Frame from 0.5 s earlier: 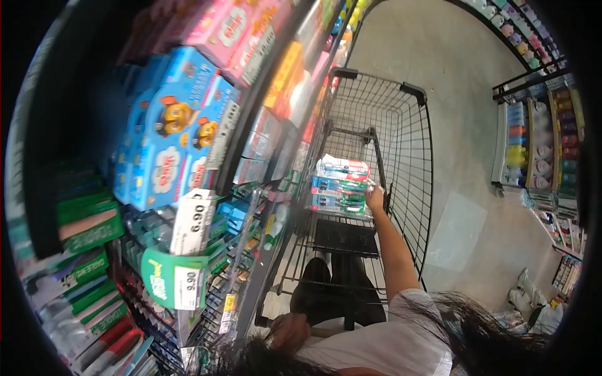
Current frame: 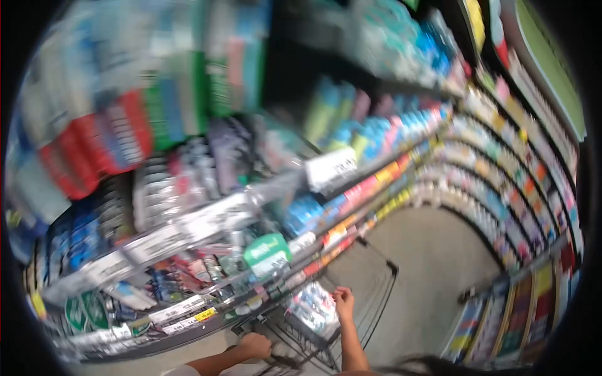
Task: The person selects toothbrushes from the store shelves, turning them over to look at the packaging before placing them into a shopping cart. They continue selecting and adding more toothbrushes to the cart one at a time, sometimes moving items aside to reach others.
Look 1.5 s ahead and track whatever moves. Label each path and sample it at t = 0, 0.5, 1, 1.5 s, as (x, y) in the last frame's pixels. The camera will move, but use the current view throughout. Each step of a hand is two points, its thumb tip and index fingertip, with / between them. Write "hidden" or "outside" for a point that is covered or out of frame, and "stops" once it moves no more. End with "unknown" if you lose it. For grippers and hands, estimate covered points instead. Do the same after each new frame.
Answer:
green Darlie toothbrush pack: (229, 61) (229, 61) (249, 62) (305, 65)
right hand: (335, 293)/(335, 289) (257, 203)/(264, 193) (171, 137)/(192, 106) (279, 161)/(278, 119)

